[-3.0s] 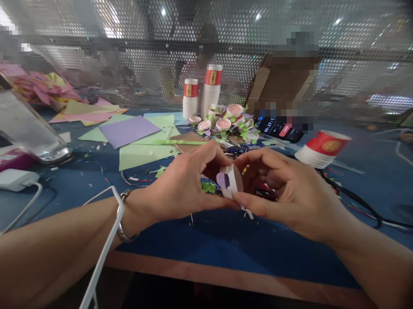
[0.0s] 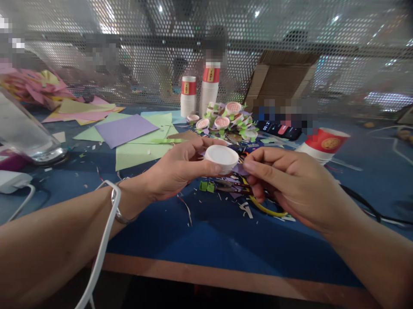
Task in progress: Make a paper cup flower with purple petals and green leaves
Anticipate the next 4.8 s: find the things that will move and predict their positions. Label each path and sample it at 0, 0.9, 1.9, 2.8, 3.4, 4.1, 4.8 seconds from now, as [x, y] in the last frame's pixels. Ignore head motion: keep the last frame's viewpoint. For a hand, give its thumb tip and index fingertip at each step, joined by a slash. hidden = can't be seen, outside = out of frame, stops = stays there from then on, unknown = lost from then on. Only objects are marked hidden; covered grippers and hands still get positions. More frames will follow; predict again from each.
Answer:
white paper cup base: [222, 156] [223, 159] [222, 155] [224, 159] [226, 165] [227, 168] [235, 170]
white paper cup base: [221, 171] hidden hidden [212, 165] [215, 163] [219, 164] [224, 174]
purple paper strip with brown cardboard disc: [238, 169] [239, 168] [221, 159] hidden hidden hidden [227, 164]
left hand: [231, 169]/[230, 150] [226, 183]/[225, 145] [229, 183]/[226, 144] [233, 177]/[228, 153] [237, 173]/[228, 168] [245, 178]/[223, 168] [238, 192]/[244, 151]
right hand: [240, 162]/[245, 175] [242, 165]/[248, 179] [239, 168]/[247, 179] [234, 171]/[242, 164] [237, 180]/[235, 182] [238, 183]/[235, 190] [234, 190]/[232, 194]

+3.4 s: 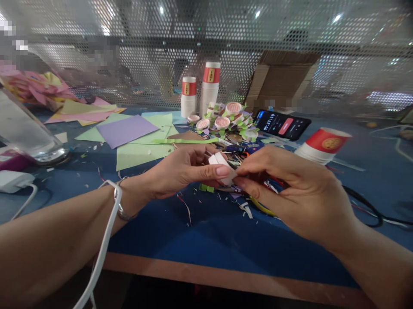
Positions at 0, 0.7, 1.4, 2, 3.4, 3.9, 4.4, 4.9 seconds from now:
white paper cup base: [225, 165] [227, 168] [234, 170] [235, 165] [225, 157] [222, 156] stops
white paper cup base: [215, 163] [219, 164] [224, 174] [224, 170] hidden hidden hidden hidden
purple paper strip with brown cardboard disc: hidden hidden [227, 164] [228, 165] [208, 145] [204, 145] stops
left hand: [236, 173]/[228, 168] [245, 178]/[222, 168] [238, 192]/[244, 151] [231, 184]/[248, 146] [230, 158]/[225, 147] [228, 159]/[217, 143] [231, 162]/[219, 146] [225, 159]/[220, 148]
right hand: [237, 180]/[235, 182] [238, 183]/[235, 190] [234, 190]/[232, 194] [239, 183]/[234, 185] [240, 166]/[241, 163] [234, 170]/[236, 179] stops

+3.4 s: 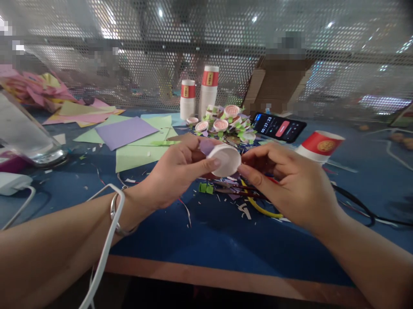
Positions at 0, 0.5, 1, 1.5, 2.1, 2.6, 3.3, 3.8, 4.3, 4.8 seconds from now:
white paper cup base: [225, 160] [221, 158] [222, 159] [220, 158] [220, 154] [233, 166] [232, 172] [236, 165] [241, 154] [230, 157]
white paper cup base: hidden hidden hidden hidden hidden [222, 168] [216, 166] [215, 166] [206, 164] [204, 162]
purple paper strip with brown cardboard disc: [207, 148] [204, 147] [205, 150] [203, 149] [204, 146] [224, 157] [221, 170] [228, 195] stops
left hand: [229, 160]/[224, 150] [227, 161]/[217, 146] [230, 165]/[218, 148] [224, 161]/[219, 150] [224, 163]/[217, 140] [232, 183]/[233, 154] [227, 186]/[222, 157] [222, 177]/[222, 155] [214, 153]/[214, 155] [211, 151]/[213, 152]
right hand: [238, 168]/[240, 165] [232, 172]/[235, 180] [233, 172]/[237, 181] [235, 172]/[237, 181] [237, 166]/[242, 165] [223, 183]/[234, 159] [227, 182]/[232, 168] [233, 171]/[232, 165] [248, 149]/[238, 157] [241, 155]/[232, 154]

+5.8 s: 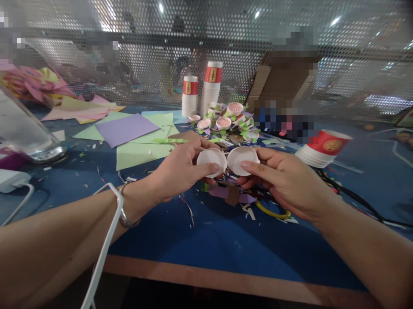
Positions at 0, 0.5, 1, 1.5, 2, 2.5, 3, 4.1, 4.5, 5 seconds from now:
white paper cup base: [243, 160] [239, 166] [214, 147] [206, 150] [205, 153] [216, 163] [217, 161] [218, 166] [219, 168] [213, 164]
white paper cup base: [211, 162] [227, 176] [187, 147] stops
red-handled scissors: [248, 189] [248, 189] [248, 189] [251, 179] [258, 162] [249, 150] [245, 162] [244, 159] stops
left hand: [223, 166]/[220, 155] [233, 171]/[229, 162] [210, 149]/[207, 149] [205, 147]/[199, 151] [212, 146]/[200, 152] [223, 157]/[211, 160] [223, 156]/[208, 159] [230, 154]/[206, 167] [229, 156]/[204, 169] [232, 156]/[217, 159]
right hand: [237, 162]/[233, 162] [229, 171]/[229, 168] [246, 179]/[248, 184] [242, 185]/[246, 192] [257, 156]/[266, 166] [252, 151]/[255, 168] [242, 152]/[243, 185] [241, 165]/[240, 175] stops

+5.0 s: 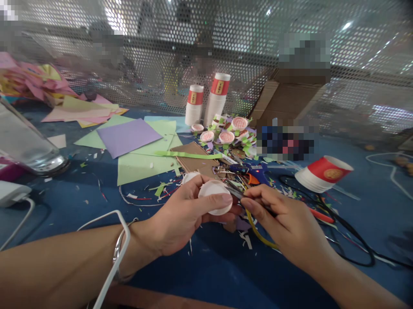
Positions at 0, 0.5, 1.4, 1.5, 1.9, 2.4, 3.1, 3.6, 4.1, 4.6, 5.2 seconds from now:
white paper cup base: [216, 197] [217, 191] [215, 196] [216, 197] [216, 199] [215, 198] [211, 194] [217, 203] [217, 204] [218, 202] [221, 206]
left hand: [236, 195]/[220, 190] [239, 212]/[221, 178] [215, 208]/[237, 181] [217, 210]/[237, 182] [217, 211]/[236, 183] [214, 210]/[234, 185] [234, 214]/[215, 182] [250, 223]/[217, 191] [249, 225]/[217, 193] [252, 225]/[220, 189] [253, 238]/[225, 194]
right hand: [242, 198]/[241, 206] [246, 197]/[246, 205] [242, 200]/[243, 211] [242, 200]/[244, 213] [244, 201]/[245, 215] [244, 201]/[244, 212] [245, 201]/[244, 207] [240, 202]/[240, 208] [241, 204]/[240, 210] [244, 202]/[244, 212] [241, 203]/[244, 204]

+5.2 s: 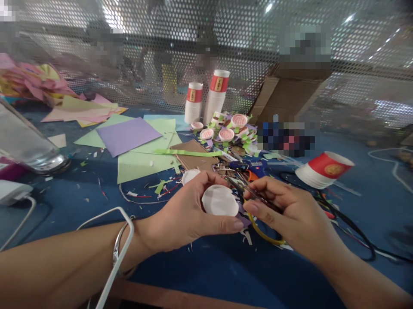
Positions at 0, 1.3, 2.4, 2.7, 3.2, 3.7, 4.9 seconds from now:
white paper cup base: [220, 202] [220, 214] [201, 240] [198, 249] [218, 224] [229, 203] [224, 199]
purple paper strip with brown cardboard disc: [231, 218] [231, 218] [231, 218] [231, 222] [244, 211] [255, 211] [225, 202]
red-handled scissors: [252, 194] [273, 186] [248, 194] [252, 202] [261, 222] [261, 222] hidden
left hand: [253, 233]/[224, 190] [233, 195]/[220, 194] [222, 204]/[211, 208] [205, 231]/[204, 229] [209, 210]/[214, 213] [218, 197]/[214, 190] [234, 197]/[233, 195]
right hand: [241, 198]/[243, 200] [254, 193]/[257, 200] [243, 198]/[252, 194] [231, 222]/[232, 217] [248, 201]/[251, 204] [256, 202]/[254, 206] [232, 207]/[241, 217]

